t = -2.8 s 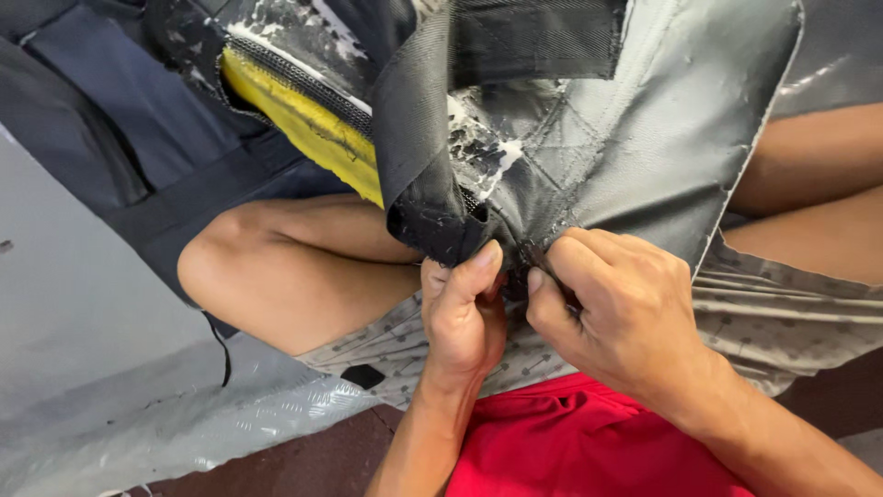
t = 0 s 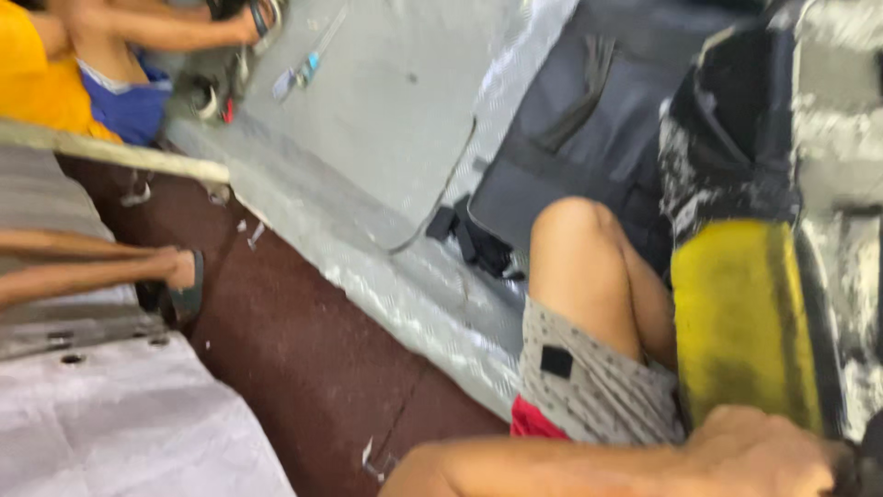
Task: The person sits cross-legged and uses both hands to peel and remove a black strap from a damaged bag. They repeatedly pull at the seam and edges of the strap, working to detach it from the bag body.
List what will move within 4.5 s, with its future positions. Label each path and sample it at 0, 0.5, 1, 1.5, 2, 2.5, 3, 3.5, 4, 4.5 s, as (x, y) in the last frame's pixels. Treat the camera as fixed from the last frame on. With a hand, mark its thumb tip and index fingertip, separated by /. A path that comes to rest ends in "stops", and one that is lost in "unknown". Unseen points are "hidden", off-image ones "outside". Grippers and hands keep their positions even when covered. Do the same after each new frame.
worn black and yellow padded bag with straps: (800, 193) (844, 190) outside (702, 257) (719, 230) (758, 337) (736, 335) (725, 335) (732, 343) (745, 352)
left hand: outside/(851, 487) outside outside (559, 441)/(572, 421) (577, 386)/(579, 357) outside/(616, 481) outside/(589, 485) outside outside/(557, 492) outside/(556, 484)

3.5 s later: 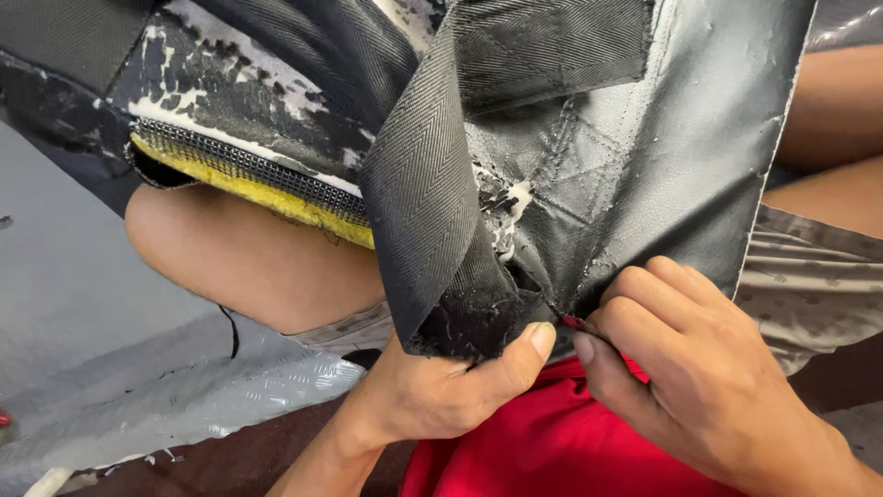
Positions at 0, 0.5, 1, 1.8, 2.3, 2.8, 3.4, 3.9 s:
worn black and yellow padded bag with straps: (455, 110) (468, 108) (478, 105) (513, 43) (462, 4) (445, 2) outside (453, 35)
left hand: (541, 344)/(533, 344) (537, 350)/(511, 372) (540, 345)/(501, 373) (652, 240)/(633, 228) (662, 172)/(639, 197) (681, 177)/(625, 174) (637, 225)/(605, 235) (475, 228)/(457, 238)
right hand: (589, 348)/(600, 338) (594, 360)/(607, 353) (592, 351)/(607, 340) (724, 149)/(720, 143) (684, 103)/(685, 93) (647, 108)/(652, 94) (680, 135)/(691, 115) (485, 261)/(499, 253)

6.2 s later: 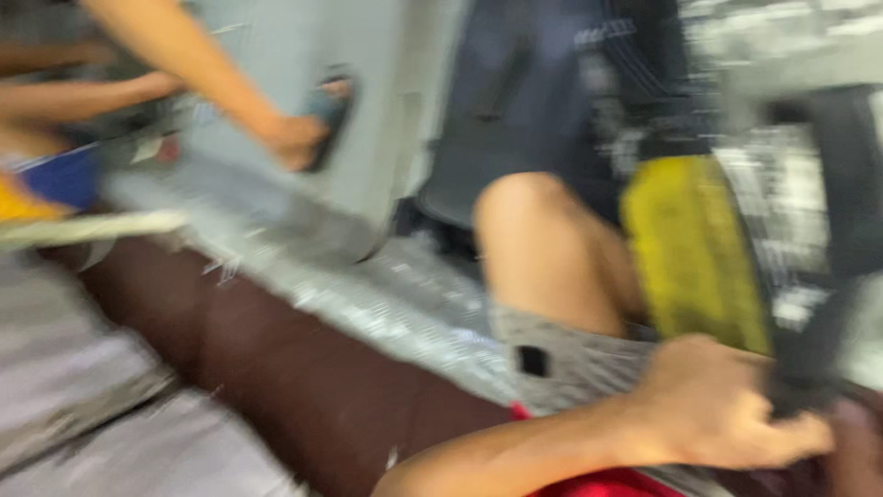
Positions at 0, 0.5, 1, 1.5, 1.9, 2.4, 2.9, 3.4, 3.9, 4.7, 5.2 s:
worn black and yellow padded bag with straps: (773, 179) (868, 160) (854, 132) (818, 163) (802, 258) (823, 271) (781, 300) (781, 315) outside (810, 329) (791, 319)
small reddish razor blade: hidden hidden hidden hidden (822, 414) (740, 423) (700, 443) (692, 446) outside hidden hidden
left hand: (818, 433)/(755, 419) (771, 369)/(726, 371) (742, 277)/(704, 282) (756, 372)/(706, 357) (718, 390)/(727, 372) (690, 409)/(702, 330) (662, 423)/(674, 373) (663, 426)/(682, 383) (731, 412)/(737, 373) outside/(739, 470) (706, 406)/(664, 369)
right hand: (817, 380)/(835, 381) (791, 323)/(806, 320) (777, 231)/(793, 219) (782, 352)/(813, 341) (866, 423)/outside (735, 442)/(751, 432) (696, 469)/(714, 473) (688, 466)/(705, 472) (882, 434)/(866, 415) outside (756, 495)/(768, 489)

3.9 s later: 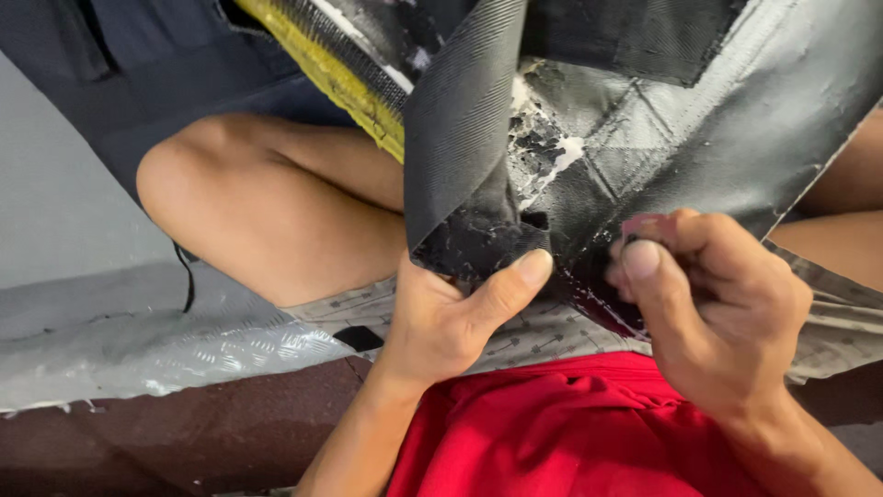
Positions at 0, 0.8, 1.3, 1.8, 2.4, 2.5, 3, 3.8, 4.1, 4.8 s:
worn black and yellow padded bag with straps: (573, 83) (518, 175) (524, 169) (528, 155) (525, 161) (517, 166) stops
small reddish razor blade: (643, 228) hidden hidden (543, 261) (524, 261) (516, 266) (516, 281) (505, 282) stops
left hand: (508, 276)/(504, 239) (534, 353)/(519, 325) (506, 276)/(457, 266) (471, 275)/(442, 265) (448, 306)/(454, 288) (451, 313)/(451, 298) (482, 305)/(458, 291) (478, 312)/(468, 288) (482, 312)/(472, 288) (484, 311)/(472, 295)
right hand: (616, 227)/(605, 217) (549, 379)/(548, 365) (579, 320)/(581, 311) (550, 269)/(556, 257) (528, 276)/(544, 263) (523, 278)/(533, 265) (523, 287)/(535, 273) (512, 297)/(529, 293) (510, 292)/(524, 291) (505, 293)/(521, 289)

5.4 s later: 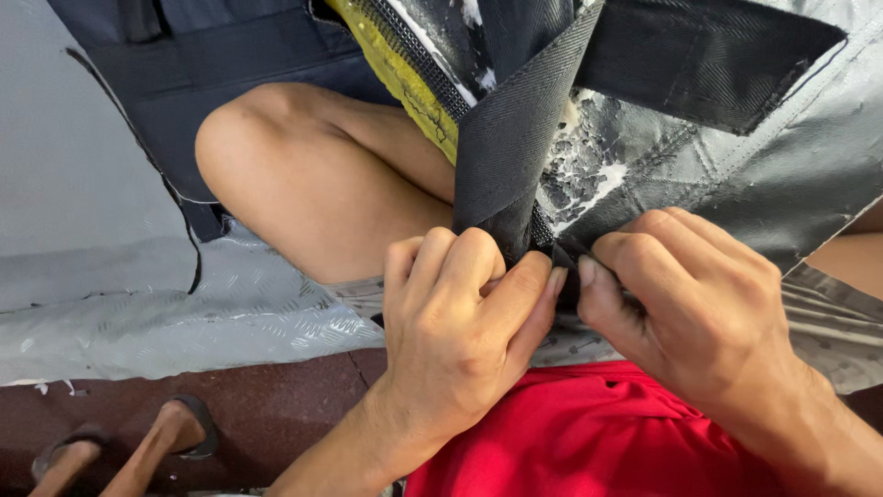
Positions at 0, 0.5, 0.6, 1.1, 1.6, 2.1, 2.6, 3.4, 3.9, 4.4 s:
left hand: (557, 278)/(548, 269) (560, 282)/(550, 268) (562, 282)/(552, 270) (561, 288)/(554, 271) (563, 286)/(546, 279) (563, 287)/(547, 280) (562, 289)/(548, 278) (561, 290)/(541, 288) (563, 291)/(544, 292) (570, 295)/(547, 294)
right hand: (587, 263)/(611, 263) (576, 264)/(601, 261) (580, 266)/(602, 264) (586, 266)/(606, 260) (581, 271)/(599, 262) (588, 267)/(614, 270) (588, 280)/(610, 279) (582, 280)/(604, 279) (585, 276)/(611, 276) (587, 273)/(608, 269)

